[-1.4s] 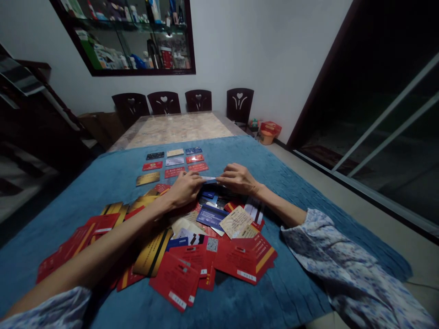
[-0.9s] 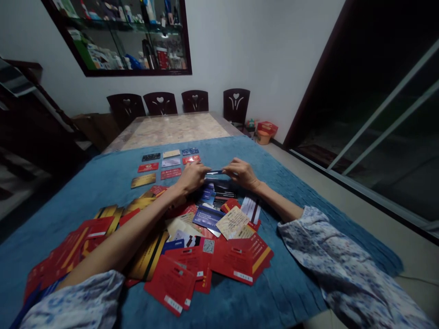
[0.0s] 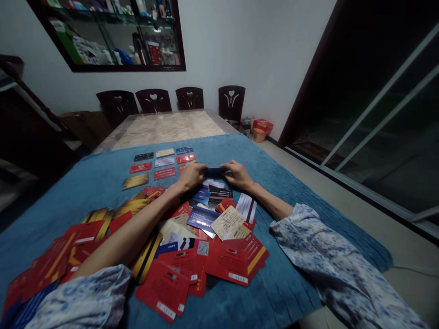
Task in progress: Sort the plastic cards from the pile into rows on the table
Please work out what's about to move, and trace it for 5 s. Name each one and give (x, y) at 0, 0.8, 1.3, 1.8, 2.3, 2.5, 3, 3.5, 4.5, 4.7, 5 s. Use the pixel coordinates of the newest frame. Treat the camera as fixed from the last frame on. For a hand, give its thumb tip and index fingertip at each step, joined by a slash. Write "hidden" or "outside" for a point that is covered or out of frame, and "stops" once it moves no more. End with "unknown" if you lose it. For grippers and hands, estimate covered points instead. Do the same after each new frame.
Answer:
dark blue card with white lettering: (215, 171) (221, 164) (222, 167) (218, 167) (212, 169) (212, 169) (210, 168) (211, 167) (200, 161) (194, 156) (191, 153)
left hand: (201, 173)/(207, 172) (209, 171)/(213, 170) (212, 166)/(217, 161) (205, 168)/(215, 161) (200, 172)/(206, 165) (200, 173)/(205, 166) (200, 173)/(206, 165) (204, 173)/(208, 166) (197, 171)/(198, 164) (192, 167)/(193, 159) (188, 163)/(189, 157)
right hand: (223, 174)/(218, 170) (226, 163)/(223, 161) (224, 164)/(220, 162) (221, 167)/(217, 163) (222, 171)/(213, 164) (221, 174)/(213, 164) (220, 175)/(213, 162) (218, 175)/(216, 161) (211, 170)/(207, 160) (206, 166)/(203, 157) (202, 162)/(198, 153)

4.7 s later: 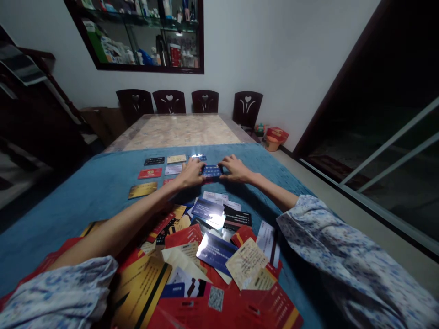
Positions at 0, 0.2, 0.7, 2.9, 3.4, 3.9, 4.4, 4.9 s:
dark blue card with white lettering: (211, 171) (207, 166) (201, 159) stops
left hand: (204, 177)/(206, 168) (200, 172)/(201, 165) (194, 166)/(196, 161) (190, 165)/(192, 162) (197, 161)/(200, 159) (214, 174)/(218, 176) (242, 200)/(243, 203) (270, 226)/(254, 226)
right hand: (220, 178)/(217, 167) (215, 172)/(212, 162) (209, 165)/(206, 158) (204, 162)/(201, 155) (214, 159)/(210, 157) (231, 170)/(227, 171) (252, 188)/(248, 190) (261, 198)/(259, 200)

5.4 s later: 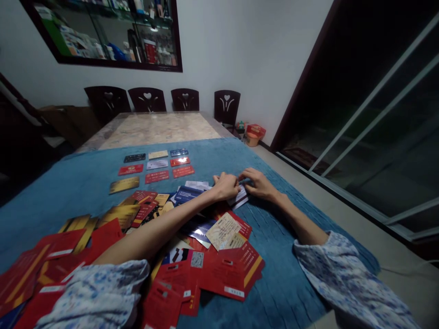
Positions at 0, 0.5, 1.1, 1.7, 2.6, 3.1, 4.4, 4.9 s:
lavender card with magnetic stripe: (239, 196) (238, 189) (237, 187) (235, 186) (233, 178) (231, 179) (229, 176) (221, 171)
left hand: (239, 188)/(237, 192) (233, 181)/(235, 185) (229, 193)/(230, 192) (226, 188)/(229, 188) (216, 183)/(229, 176) (216, 179)/(224, 174) (217, 183)/(222, 174) (208, 179)/(213, 173)
right hand: (246, 185)/(238, 183) (246, 196)/(235, 186) (241, 193)/(236, 186) (241, 188)/(236, 188) (243, 180)/(237, 178) (242, 179)/(237, 175) (236, 182)/(233, 169) (227, 179)/(225, 166)

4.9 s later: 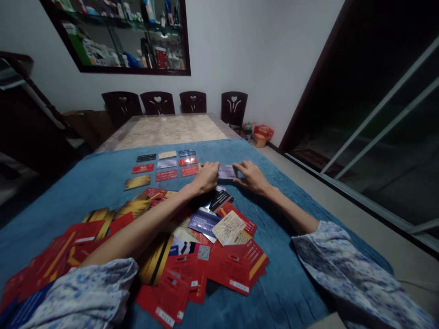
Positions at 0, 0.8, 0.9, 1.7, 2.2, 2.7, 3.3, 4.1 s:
lavender card with magnetic stripe: (227, 171) (200, 171) (196, 171) (171, 165) (165, 164) stops
left hand: (214, 178)/(219, 172) (189, 179)/(195, 171) (186, 179)/(191, 172) (164, 174)/(167, 168) (159, 172)/(162, 167) stops
right hand: (233, 179)/(231, 166) (209, 177)/(207, 165) (207, 177)/(203, 165) (183, 173)/(182, 166) (177, 170)/(176, 165) (177, 169)/(176, 164) (178, 167)/(175, 164) (181, 168)/(178, 163)

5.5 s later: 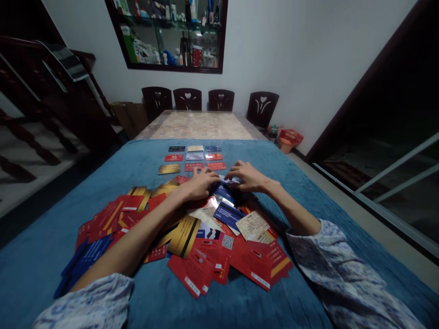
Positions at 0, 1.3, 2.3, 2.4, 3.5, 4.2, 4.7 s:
dark blue card with white lettering: (226, 183) (220, 180) (222, 172) (222, 172) (217, 175) stops
left hand: (206, 191)/(224, 185) (208, 180)/(215, 180) (211, 178)/(216, 178) (211, 178)/(216, 178) (206, 178)/(211, 173) (207, 180)/(210, 168) (208, 181)/(213, 168)
right hand: (230, 186)/(225, 182) (232, 181)/(228, 183) (228, 171)/(225, 169) (227, 170)/(224, 168) (230, 176)/(222, 170) (228, 180)/(222, 168) (226, 182)/(222, 167)

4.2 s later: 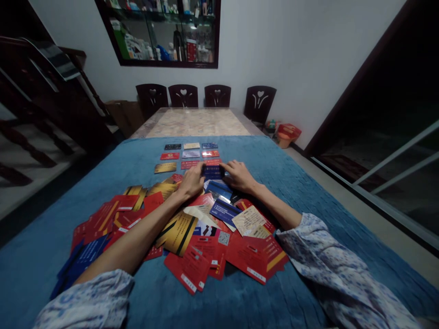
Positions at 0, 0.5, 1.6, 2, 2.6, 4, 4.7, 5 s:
dark blue card with white lettering: (213, 171) (213, 172) (213, 168) (213, 162) (211, 150) (209, 147) stops
left hand: (203, 178)/(206, 166) (204, 179)/(209, 166) (204, 174)/(208, 168) (204, 167)/(206, 162) (205, 156)/(206, 152) (203, 151)/(204, 150) stops
right hand: (224, 177)/(218, 165) (222, 180)/(218, 165) (221, 175)/(216, 164) (220, 168)/(217, 158) (219, 156)/(216, 148) (216, 150)/(214, 146) stops

